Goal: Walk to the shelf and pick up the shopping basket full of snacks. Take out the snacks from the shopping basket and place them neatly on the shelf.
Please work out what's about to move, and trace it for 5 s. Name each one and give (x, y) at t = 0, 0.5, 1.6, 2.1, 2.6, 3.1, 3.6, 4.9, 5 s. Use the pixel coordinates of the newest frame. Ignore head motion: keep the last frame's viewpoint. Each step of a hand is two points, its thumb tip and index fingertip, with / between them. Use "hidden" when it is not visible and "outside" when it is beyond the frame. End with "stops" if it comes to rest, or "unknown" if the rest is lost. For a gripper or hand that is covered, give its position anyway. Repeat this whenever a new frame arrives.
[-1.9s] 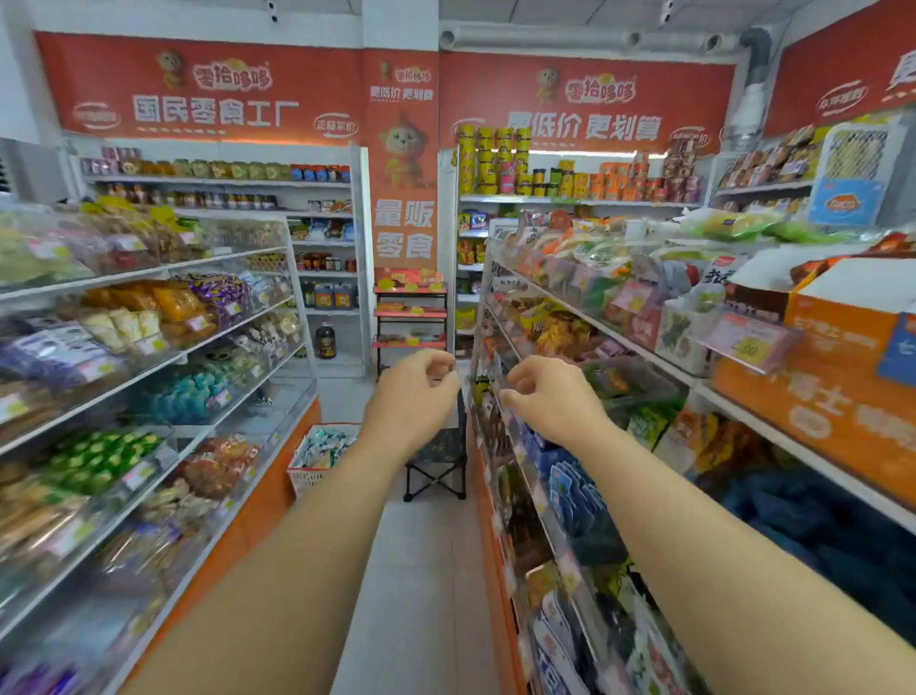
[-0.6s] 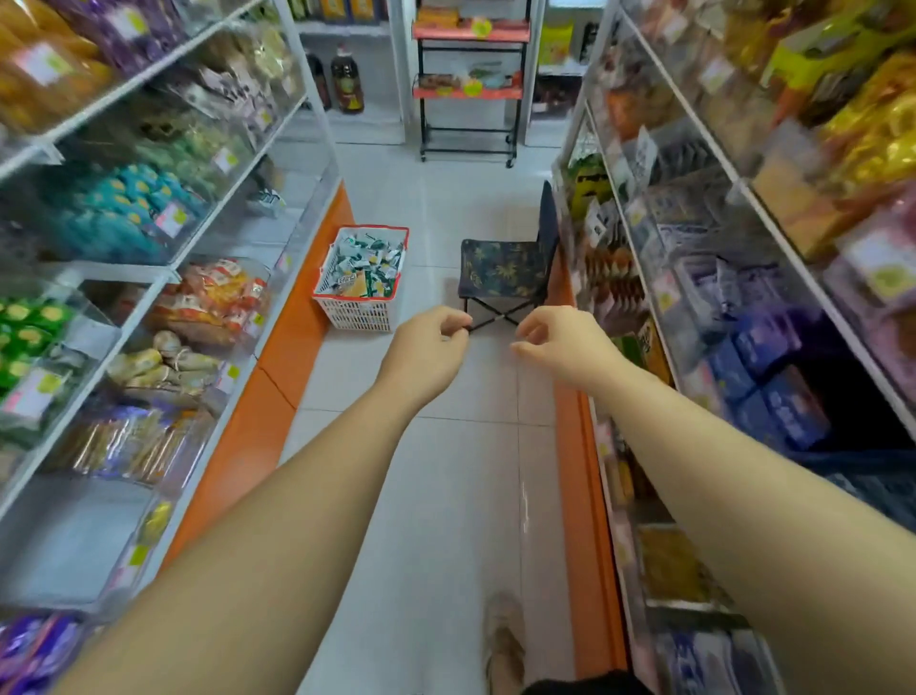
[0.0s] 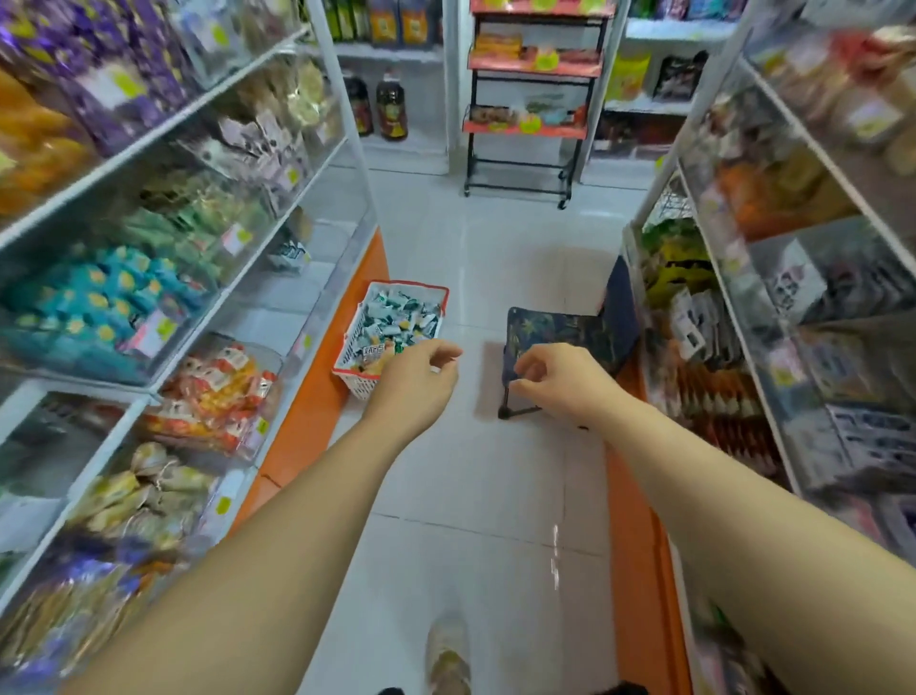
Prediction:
small green-white biscuit packet: hidden hidden hidden hidden (376, 286) (381, 303) (397, 264) (314, 245) (309, 250)
left hand: (450, 359)/(460, 346) (467, 213)/(474, 210) (364, 122)/(365, 123) (360, 182)/(358, 185) (376, 291)/(377, 293) (385, 301)/(379, 304) (400, 266)/(393, 262) (317, 244)/(306, 242) (312, 250)/(301, 248)
right hand: (512, 377)/(514, 367) (508, 219)/(508, 219) (387, 116)/(385, 120) (383, 167)/(386, 171) (394, 280)/(387, 285) (397, 299)/(377, 299) (397, 264)/(392, 263) (339, 236)/(323, 225) (339, 236)/(322, 224)

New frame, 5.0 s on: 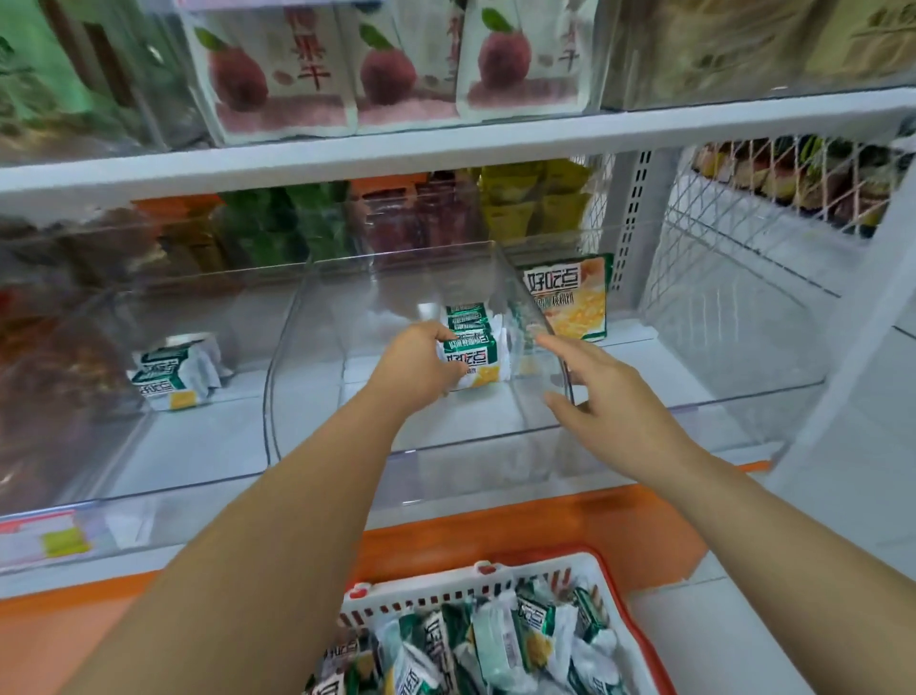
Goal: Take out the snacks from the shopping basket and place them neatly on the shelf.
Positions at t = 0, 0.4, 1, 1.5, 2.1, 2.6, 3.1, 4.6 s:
small green-white biscuit packet: (469, 360) (480, 372) (482, 376) stops
small green-white biscuit packet: hidden hidden (548, 637) (534, 633) (525, 594) (470, 363) (488, 389) (482, 373)
left hand: (464, 363)/(454, 341) (468, 375)/(459, 353) (506, 384)/(523, 367) (498, 648)/(510, 615) (543, 598)/(541, 529) (448, 361)/(458, 320) (459, 387)/(467, 367) (518, 667)/(492, 595)
right hand: (544, 390)/(531, 326) (544, 390)/(532, 323) (568, 454)/(547, 443) (541, 645)/(537, 585) (546, 554)/(523, 548) (557, 469)/(565, 386) (556, 491)/(566, 394) (568, 672)/(536, 635)

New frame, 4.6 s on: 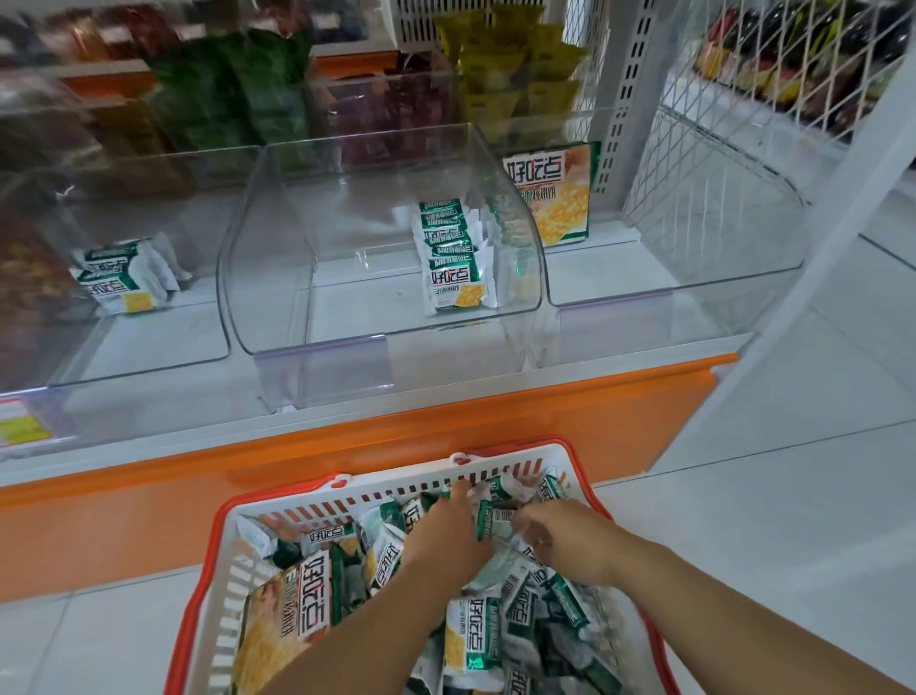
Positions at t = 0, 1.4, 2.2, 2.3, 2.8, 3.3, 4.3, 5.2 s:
small green-white biscuit packet: (497, 522) (462, 286) (461, 302) (463, 301) (463, 301) (463, 301) hidden hidden
small green-white biscuit packet: hidden (494, 528) (494, 528) (494, 528) (494, 528) (510, 536) (449, 277) (467, 322)
left hand: (489, 539)/(466, 483) (450, 287)/(457, 254) (454, 288)/(438, 253) (457, 276)/(456, 244) (417, 534)/(433, 509) (433, 573)/(436, 513) (441, 276)/(442, 239) (440, 272)/(454, 266)
right hand: (534, 541)/(507, 514) (550, 366)/(561, 288) (553, 382)/(565, 296) (543, 388)/(540, 324) (537, 563)/(482, 525) (513, 560)/(503, 525) (540, 352)/(547, 274) (530, 397)/(519, 348)

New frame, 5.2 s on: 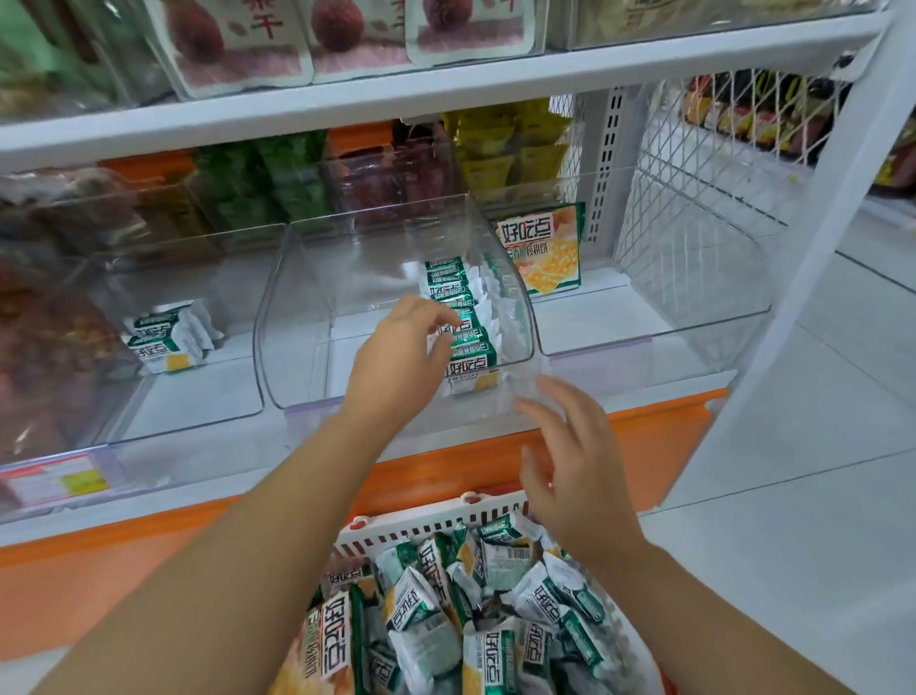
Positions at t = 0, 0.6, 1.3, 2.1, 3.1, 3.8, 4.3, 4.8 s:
small green-white biscuit packet: (490, 661) (488, 671) (470, 502) (478, 357) (478, 387) (478, 387) hidden hidden
small green-white biscuit packet: (537, 596) (537, 596) (537, 596) (537, 596) (537, 596) (531, 569) (465, 409) (487, 384)
left hand: (444, 330)/(456, 323) (421, 651)/(450, 601) (462, 506)/(455, 426) (466, 367)/(463, 340) (431, 545)/(445, 533) (487, 570)/(481, 513) (475, 400)/(460, 335) (485, 352)/(497, 344)
right hand: (527, 439)/(516, 394) (483, 649)/(484, 607) (443, 492)/(446, 441) (542, 408)/(539, 351) (530, 551)/(518, 544) (529, 536)/(511, 527) (539, 391)/(536, 357) (552, 409)/(551, 360)

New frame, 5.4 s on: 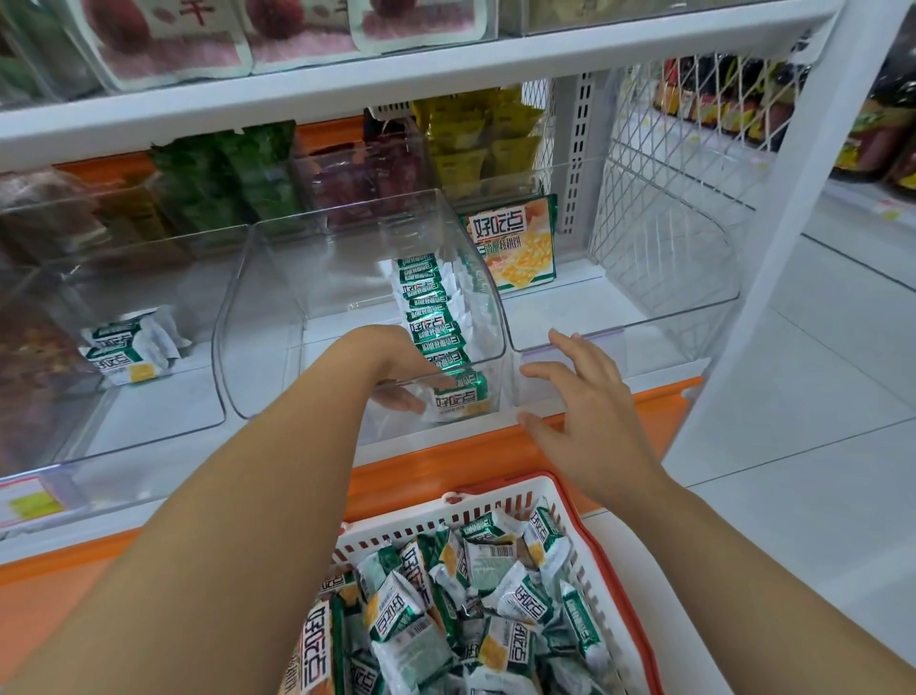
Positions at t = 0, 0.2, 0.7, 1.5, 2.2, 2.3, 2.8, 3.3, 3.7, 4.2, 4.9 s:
large green-orange biscuit pack: (315, 652) (315, 652) (315, 652) (315, 652) (315, 652) (315, 652) outside outside (253, 615) (604, 263) (509, 264)
left hand: (453, 383)/(444, 376) (457, 376)/(435, 370) (445, 363)/(436, 374) (474, 330)/(460, 343) (336, 568)/(354, 542) (313, 616)/(332, 579) (290, 689)/(306, 644) (271, 646)/(278, 586) (327, 544)/(327, 466) (535, 302)/(527, 225) (502, 288)/(497, 241)
right hand: (519, 408)/(517, 359) (518, 409)/(515, 363) (515, 411)/(512, 371) (519, 414)/(514, 376) (455, 603)/(449, 582) (439, 636)/(435, 607) (312, 690)/(345, 649) (300, 659)/(311, 599) (371, 516)/(321, 471) (633, 296)/(602, 225) (539, 258)/(511, 223)

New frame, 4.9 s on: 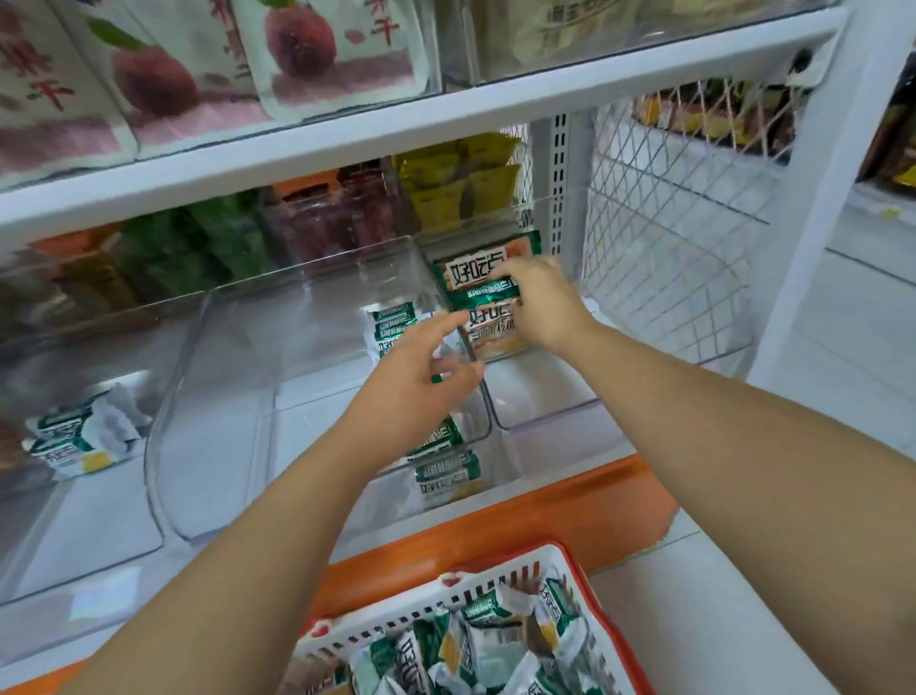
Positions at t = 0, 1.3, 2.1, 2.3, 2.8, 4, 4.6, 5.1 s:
large green-orange biscuit pack: (491, 317) (512, 296) stops
small green-white biscuit packet: hidden outside outside outside outside (320, 359) (346, 340) (352, 338)
left hand: (481, 357)/(472, 301) (400, 575)/(425, 551) outside/(409, 679) outside/(418, 640) outside/(422, 672) (305, 364)/(313, 341) (338, 343)/(324, 325) (328, 342)/(327, 336)
right hand: (524, 305)/(490, 268) (483, 519)/(468, 518) (540, 671)/(515, 677) (535, 674)/(518, 686) outside/(498, 653) (425, 358)/(414, 333) (418, 366)/(403, 346) (416, 364)/(402, 345)

